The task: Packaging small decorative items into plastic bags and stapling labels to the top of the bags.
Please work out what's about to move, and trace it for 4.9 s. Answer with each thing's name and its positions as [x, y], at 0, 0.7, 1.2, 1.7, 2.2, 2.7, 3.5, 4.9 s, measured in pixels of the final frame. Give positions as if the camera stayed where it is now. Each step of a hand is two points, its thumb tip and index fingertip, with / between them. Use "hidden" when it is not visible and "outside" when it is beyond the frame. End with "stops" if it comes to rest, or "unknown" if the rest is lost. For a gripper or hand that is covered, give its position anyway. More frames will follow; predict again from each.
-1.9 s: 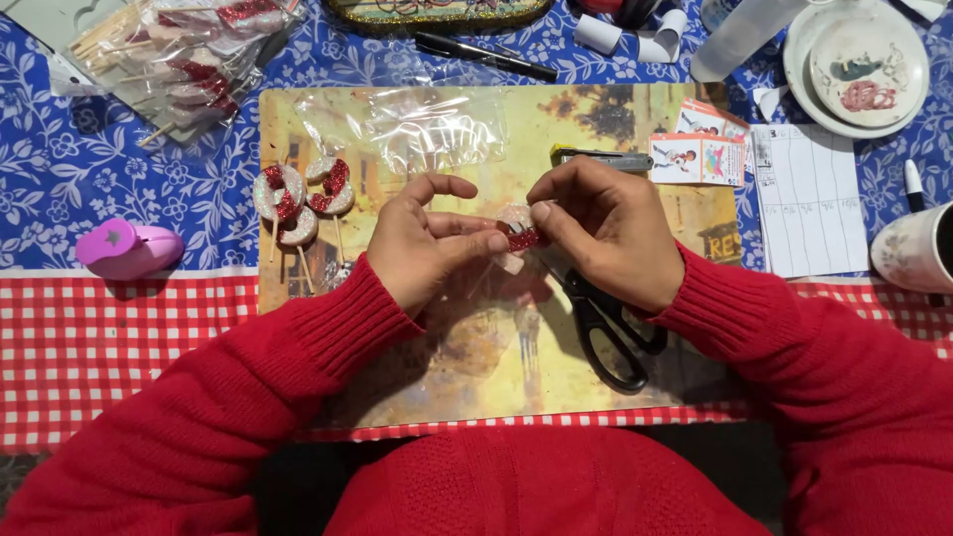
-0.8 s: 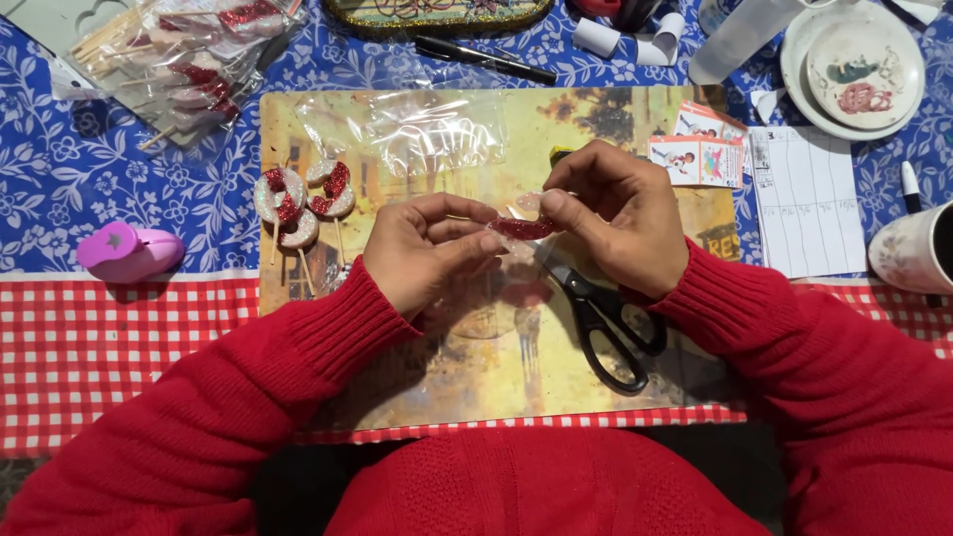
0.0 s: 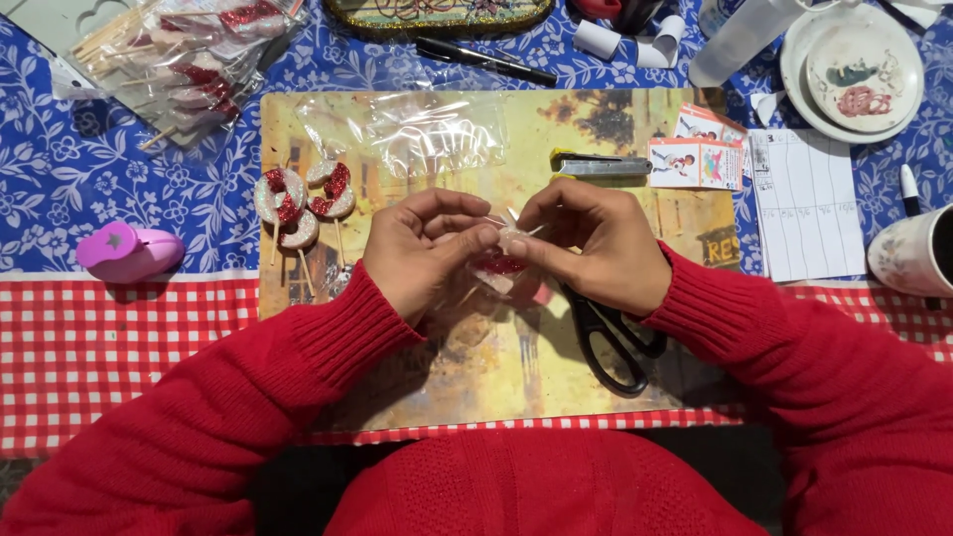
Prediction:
red and white glitter ornament on a stick in a clear bag: [499, 262] [520, 235] [499, 254] [521, 227] [509, 230] [515, 263] [492, 276] [487, 270]
left hand: [485, 233]/[484, 212] [509, 273]/[514, 233] [512, 276]/[514, 234] [503, 275]/[505, 236] [507, 279]/[513, 249] [505, 265]/[516, 241] [484, 236]/[486, 221] [480, 229]/[482, 212]
right hand: [520, 248]/[523, 228] [538, 205]/[550, 198] [536, 226]/[532, 218] [546, 208]/[572, 207] [542, 219]/[542, 210] [536, 238]/[539, 188] [540, 232]/[556, 207] [531, 226]/[537, 229]

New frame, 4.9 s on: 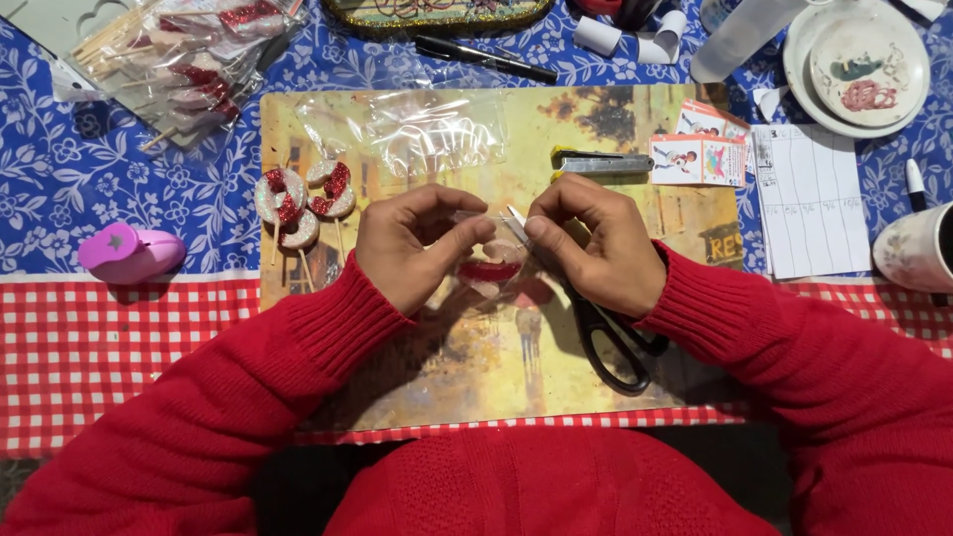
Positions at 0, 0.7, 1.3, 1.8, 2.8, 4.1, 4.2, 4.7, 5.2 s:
red and white glitter ornament on a stick in a clear bag: [488, 270] [485, 272] [483, 278] [480, 278] [481, 278] [486, 284] [486, 284] [487, 284] [493, 288]
printed paper label with orange border: [697, 159] [697, 159] [691, 158] [688, 157] [673, 117] [526, 209] [528, 209] [521, 230] [528, 241]
left hand: [481, 228]/[483, 211] [483, 225]/[488, 218] [486, 234]/[490, 229] [483, 235]/[486, 230] [484, 234]/[489, 229] [492, 242]/[498, 236] stops
right hand: [531, 225]/[538, 228] [528, 224]/[533, 232] [596, 178]/[611, 149] [708, 183]/[728, 114] [666, 161]/[670, 82] [557, 202]/[537, 205] [560, 198]/[540, 211] [545, 215]/[533, 231] [531, 250]/[526, 250]

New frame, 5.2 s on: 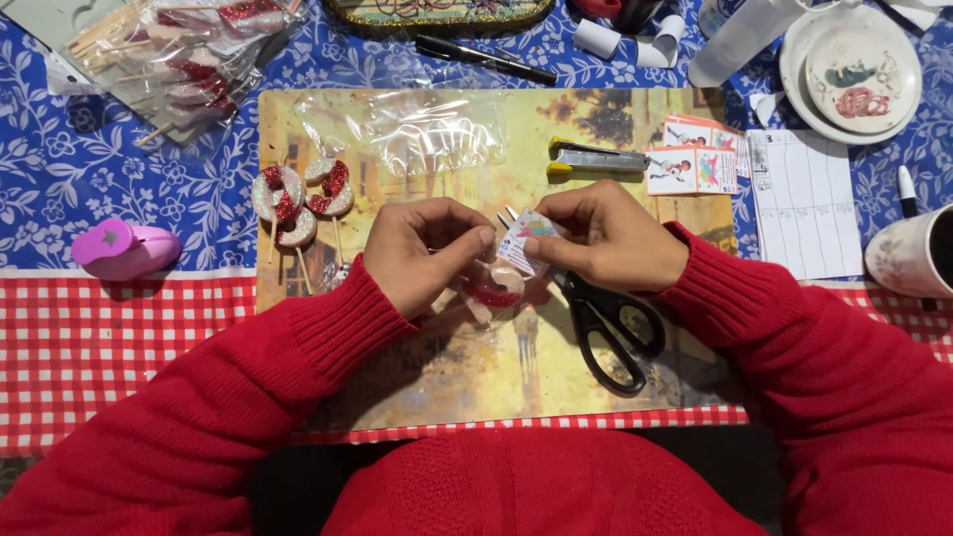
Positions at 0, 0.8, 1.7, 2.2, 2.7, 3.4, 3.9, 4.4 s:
left hand: [487, 235]/[492, 237] [502, 253]/[501, 244] [500, 254]/[500, 251] [496, 249]/[496, 246] stops
right hand: [529, 251]/[525, 251] [522, 249]/[511, 241] [607, 128]/[589, 122] [697, 85]/[706, 74] [608, 117]/[605, 103] [612, 100]/[617, 83] [883, 55]/[894, 56] [860, 66]/[853, 54]

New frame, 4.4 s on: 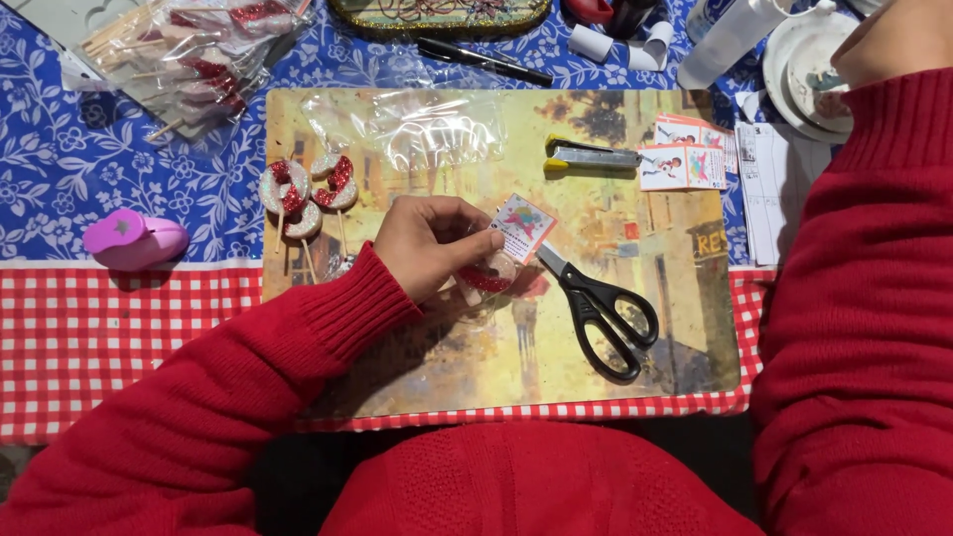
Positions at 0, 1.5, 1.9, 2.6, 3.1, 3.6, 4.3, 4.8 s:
printed paper label with orange border: [521, 228] [528, 227] [527, 230] [533, 243] [537, 247] [525, 247] [523, 253] [525, 254]
small yellow and metal stapler: [593, 156] [593, 156] [594, 160] [571, 186] [550, 201] [580, 196] [576, 243] [550, 270]
left hand: [496, 239]/[496, 237] [500, 239]/[500, 236] [501, 240]/[501, 236] [503, 255]/[505, 247] [501, 257]/[507, 242] [498, 254]/[499, 251] [498, 253]/[499, 248] [502, 260]/[506, 254]

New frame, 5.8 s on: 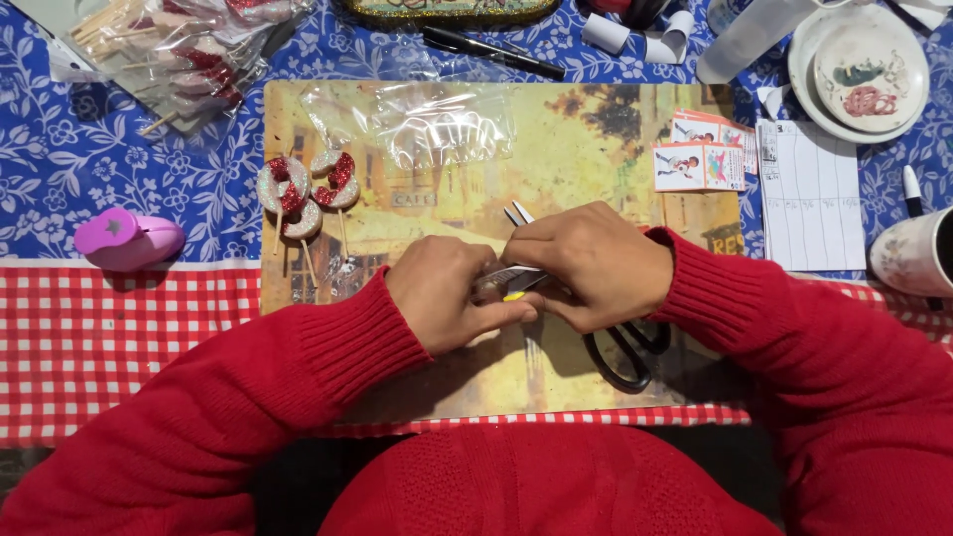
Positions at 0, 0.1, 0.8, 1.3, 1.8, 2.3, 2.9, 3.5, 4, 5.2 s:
red and white glitter ornament on a stick in a clear bag: [485, 295] [485, 291] [486, 298] [484, 293] [484, 291] [491, 293] [505, 292] [490, 286] stops
printed paper label with orange border: [509, 275] [511, 271] [525, 262] [521, 261] [519, 251] [532, 261] [550, 274] [535, 250] [531, 252] [525, 261]
small yellow and metal stapler: [526, 281] [519, 278] [544, 271] [563, 228] [567, 208] [574, 198] [568, 201] [596, 207] [600, 225] [540, 268]
left hand: [525, 315]/[483, 288] [522, 305]/[483, 282] [493, 269]/[487, 267] [494, 256]/[488, 263] [487, 250]/[486, 248] [494, 263]/[492, 262] [512, 280]/[517, 269] [497, 250]/[494, 251] [496, 251]/[495, 252] [505, 267]/[501, 248]
right hand: [531, 304]/[510, 270] [532, 298]/[514, 267] [535, 305]/[529, 257] [546, 252]/[534, 227] [554, 240]/[547, 212] [568, 224]/[558, 189] [559, 207]/[553, 203] [594, 227]/[550, 177] [585, 268]/[556, 202] [529, 301]/[531, 251]

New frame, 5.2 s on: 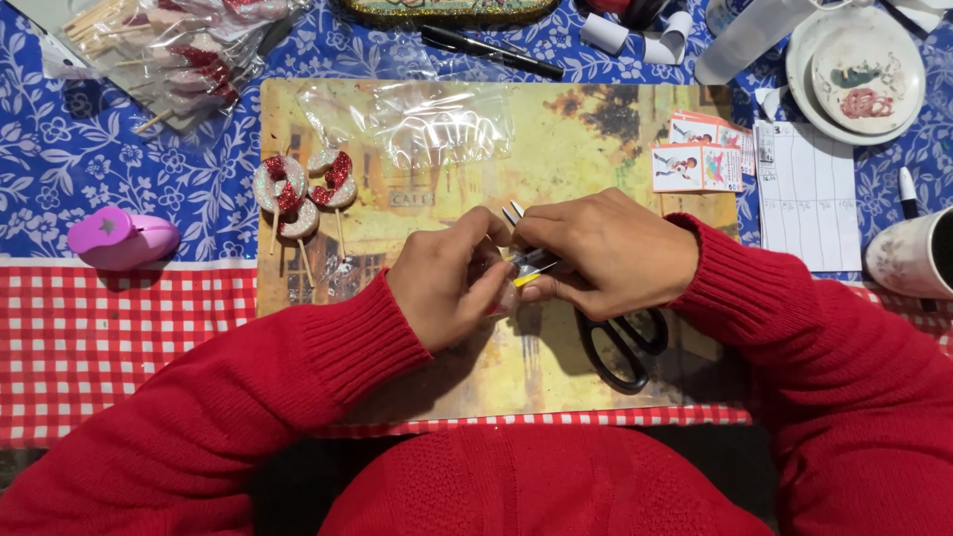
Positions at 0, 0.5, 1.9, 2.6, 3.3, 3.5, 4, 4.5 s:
red and white glitter ornament on a stick in a clear bag: [491, 290] hidden [215, 35] [199, 29] stops
printed paper label with orange border: [524, 261] hidden outside outside stops
small yellow and metal stapler: [539, 268] [520, 279] [584, 155] [586, 156] [627, 172] stops
empty clear plastic bag: [439, 124] [439, 124] [439, 124] [460, 125] [508, 219] [519, 236] [528, 191] [537, 269]
left hand: [503, 267]/[499, 247] [522, 306]/[495, 261] [212, 8]/outside [444, 127]/[427, 70] [501, 183]/[494, 177] [487, 196]/[482, 186] [487, 244]/[483, 212] [519, 272]/[518, 222]
right hand: [527, 301]/[529, 251] [531, 310]/[521, 263] [561, 176]/[586, 150] [555, 170]/[564, 141] [537, 175]/[539, 134] [527, 195]/[527, 146] [568, 151]/[565, 143] [542, 239]/[535, 221]

